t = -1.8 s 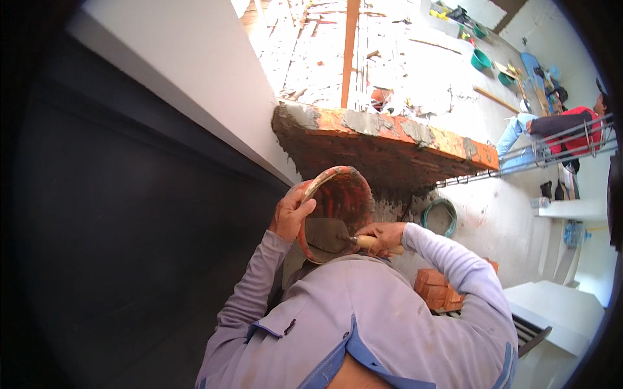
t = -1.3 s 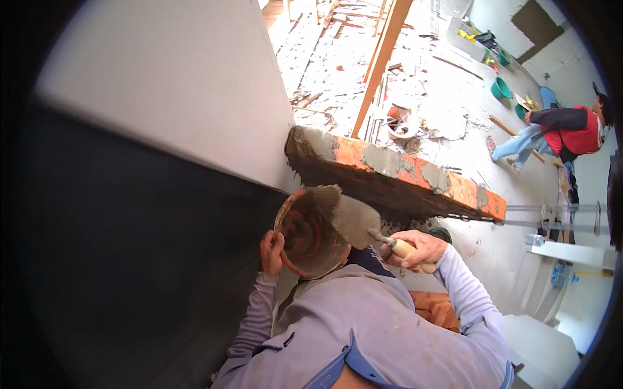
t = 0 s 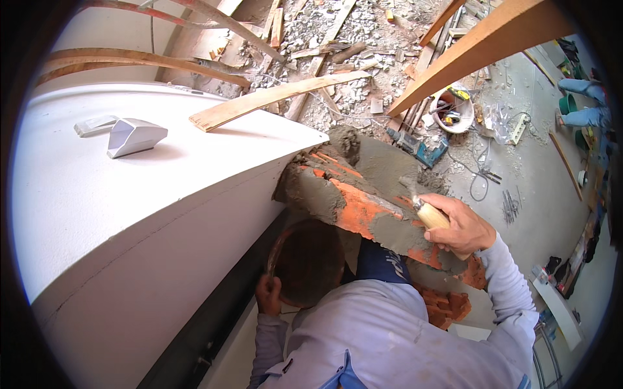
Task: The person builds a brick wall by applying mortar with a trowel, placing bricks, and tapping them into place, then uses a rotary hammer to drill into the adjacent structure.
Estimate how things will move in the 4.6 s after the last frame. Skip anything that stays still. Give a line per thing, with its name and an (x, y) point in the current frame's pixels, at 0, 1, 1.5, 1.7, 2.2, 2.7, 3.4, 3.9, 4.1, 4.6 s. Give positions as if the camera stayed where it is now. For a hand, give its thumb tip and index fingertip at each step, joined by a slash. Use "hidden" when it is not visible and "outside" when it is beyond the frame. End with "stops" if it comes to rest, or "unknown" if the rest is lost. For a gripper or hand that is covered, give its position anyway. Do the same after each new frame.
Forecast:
orange mortar bucket: (306, 263) (303, 260) (301, 261) (300, 261) (303, 261) (293, 276) (293, 285) (345, 317) (357, 324) (360, 333)
trowel with wooden handle: (401, 185) (370, 203) (353, 184) (349, 187) (369, 199) (364, 240) (365, 317) (367, 309) (360, 317) (372, 316)
left hand: (277, 279)/(275, 283) (268, 267)/(268, 278) (268, 265)/(266, 276) (266, 264)/(266, 276) (270, 265)/(267, 275) (266, 273)/(261, 281) (270, 275)/(266, 280) (330, 305)/(320, 303) (349, 312)/(337, 313) (360, 322)/(348, 324)
right hand: (429, 238)/(417, 205) (397, 260)/(395, 229) (386, 231)/(383, 217) (386, 241)/(381, 222) (405, 248)/(396, 216) (369, 293)/(379, 271) (361, 326)/(366, 316) (381, 325)/(382, 316) (378, 329)/(377, 321) (372, 330)/(376, 321)

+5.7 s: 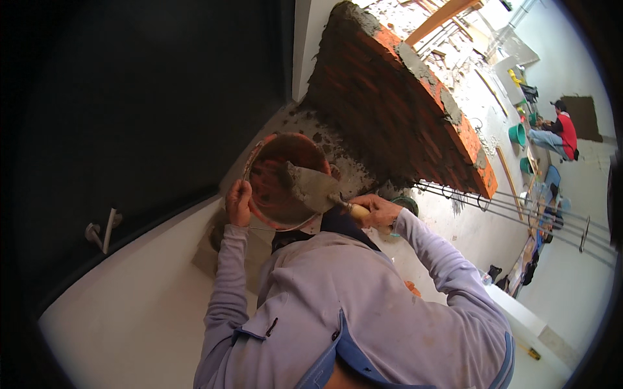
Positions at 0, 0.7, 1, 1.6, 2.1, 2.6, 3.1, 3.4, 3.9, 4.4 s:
orange mortar bucket: (286, 181) (269, 204) (268, 186) (269, 195) (286, 167) (330, 155) (280, 166) (240, 194) (273, 206) (279, 215)
trowel with wooden handle: (326, 194) (407, 112) (384, 95) (409, 101) (398, 95) (355, 171) (346, 209) (416, 161) (407, 153) (424, 146)
left hand: (247, 181)/(249, 190) (242, 211)/(244, 217) (238, 197)/(240, 204) (236, 208)/(240, 217) (245, 164)/(244, 176) (320, 125)/(302, 132) (254, 162)/(248, 166) (217, 188)/(212, 195) (240, 209)/(239, 224) (259, 229)/(257, 235)
right hand: (360, 227)/(345, 214) (432, 135)/(426, 130) (390, 122)/(394, 112) (411, 130)/(415, 119) (403, 123)/(407, 115) (351, 190)/(353, 183) (371, 217)/(361, 220) (425, 184)/(428, 178) (406, 177)/(411, 173) (416, 165)/(424, 156)

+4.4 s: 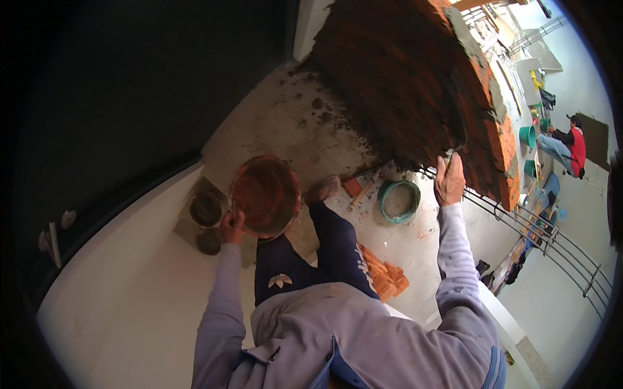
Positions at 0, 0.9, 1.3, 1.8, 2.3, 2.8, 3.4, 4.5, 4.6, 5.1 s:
orange mortar bucket: (266, 196) (271, 161) (273, 150) (280, 127) (304, 129) (279, 125) (258, 114) (281, 121) (291, 124) (301, 127)
trowel with wooden handle: (454, 138) (297, 81) (339, 123) (350, 139) (362, 132) (314, 87) (284, 87) (344, 136) (357, 129) (339, 126)
left hand: (241, 213)/(238, 219) (254, 180)/(248, 181) (254, 161)/(250, 163) (263, 123)/(263, 120) (289, 121)/(289, 115) (267, 120)/(265, 112) (236, 122)/(236, 115) (259, 115)/(261, 111) (272, 115)/(275, 112) (285, 118)/(286, 114)
right hand: (441, 159)/(451, 150) (299, 86)/(294, 90) (336, 136)/(330, 134) (352, 150)/(355, 148) (364, 140)/(370, 136) (316, 92)/(316, 94) (290, 95)/(290, 102) (348, 147)/(351, 145) (363, 136)/(367, 137) (341, 140)/(346, 139)

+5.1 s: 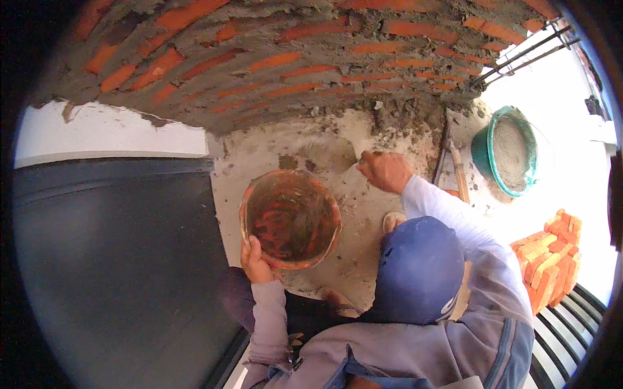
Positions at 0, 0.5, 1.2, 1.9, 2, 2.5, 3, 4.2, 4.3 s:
orange mortar bucket: (290, 220) (233, 225) (252, 208) (314, 199) (319, 203) (315, 203) (300, 199) (260, 185) (260, 186)
trowel with wooden handle: (339, 156) (362, 144) (388, 155) (379, 147) (412, 151) (435, 154) (399, 184) (420, 164) (432, 165)
hammer with light wooden handle: (458, 173) (458, 173) (458, 173) (458, 173) (458, 173) (472, 175) (437, 188) (389, 204) (389, 204)
left hand: (253, 237)/(253, 226) (199, 257)/(203, 247) (213, 239)/(219, 230) (273, 208)/(281, 205) (277, 211)/(283, 216) (272, 205)/(276, 197) (253, 207)/(255, 200) (220, 201)/(226, 195) (221, 200)/(228, 193)
right hand: (362, 168)/(368, 160) (364, 175)/(362, 166) (412, 159)/(417, 151) (398, 170)/(405, 168) (413, 167)/(413, 175) (452, 182)/(455, 173) (424, 210)/(425, 196) (409, 203)/(415, 200) (417, 199)/(423, 197)

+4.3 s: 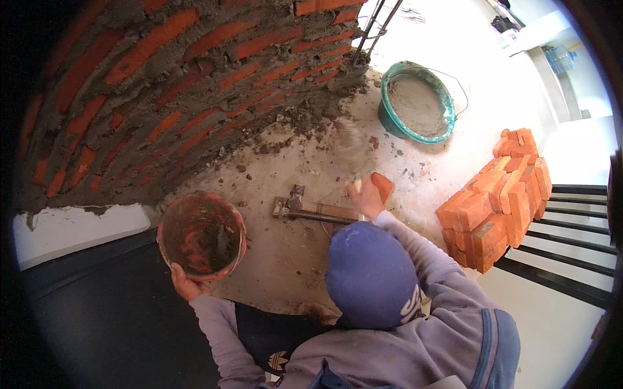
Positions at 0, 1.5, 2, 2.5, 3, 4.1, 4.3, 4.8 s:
orange mortar bucket: (201, 236) (207, 238) (209, 231) (204, 239) (212, 261) (180, 279) (187, 276) (203, 269)
trowel with wooden handle: (350, 154) (314, 158) (282, 141) (301, 158) (267, 154) (248, 202) (254, 151) (211, 167)
left hand: (173, 261)/(178, 253) (178, 266)/(177, 257) (184, 258)/(187, 253) (182, 275)/(185, 270) (192, 289)/(188, 283) (170, 315)/(170, 311) (174, 307)/(173, 302) (191, 302)/(193, 299)
right hand: (349, 191)/(354, 186) (341, 154)/(335, 149) (304, 149)/(307, 139) (317, 153)/(319, 142) (294, 162)/(290, 150) (270, 195)/(268, 193) (272, 143)/(274, 138) (240, 166)/(227, 162)

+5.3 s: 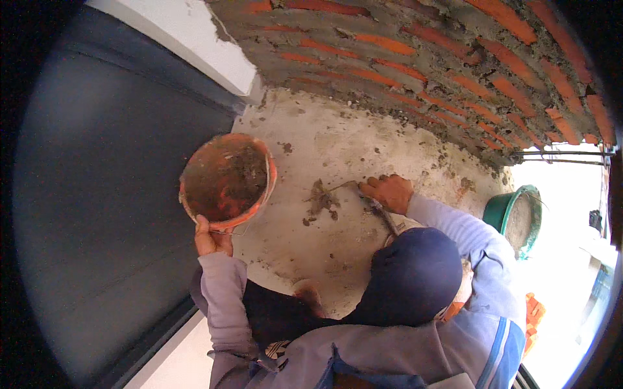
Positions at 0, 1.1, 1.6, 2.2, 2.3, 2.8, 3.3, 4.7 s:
orange mortar bucket: (228, 181) (264, 156) (286, 153) (284, 136) (274, 144) (192, 253) hidden (206, 283)
trowel with wooden handle: (343, 189) (393, 140) (384, 180) (346, 166) (339, 163) (306, 152) (550, 243) (509, 242)
green bucket with wire handle: (516, 222) (516, 222) (516, 222) (516, 222) (516, 222) (516, 222) (516, 222) (489, 209)
left hand: (198, 216)/(206, 208) (223, 186)/(230, 179) (234, 170)/(238, 168) (247, 158)/(245, 157) (240, 173)/(240, 171) (194, 252)/(196, 244) (186, 231)/(189, 206) (206, 364)/(215, 314)
right hand: (380, 189)/(363, 176) (403, 176)/(403, 161) (419, 194)/(409, 182) (361, 140)/(356, 130) (359, 137)/(355, 129) (348, 179)/(341, 162) (509, 257)/(517, 255) (480, 244)/(475, 252)

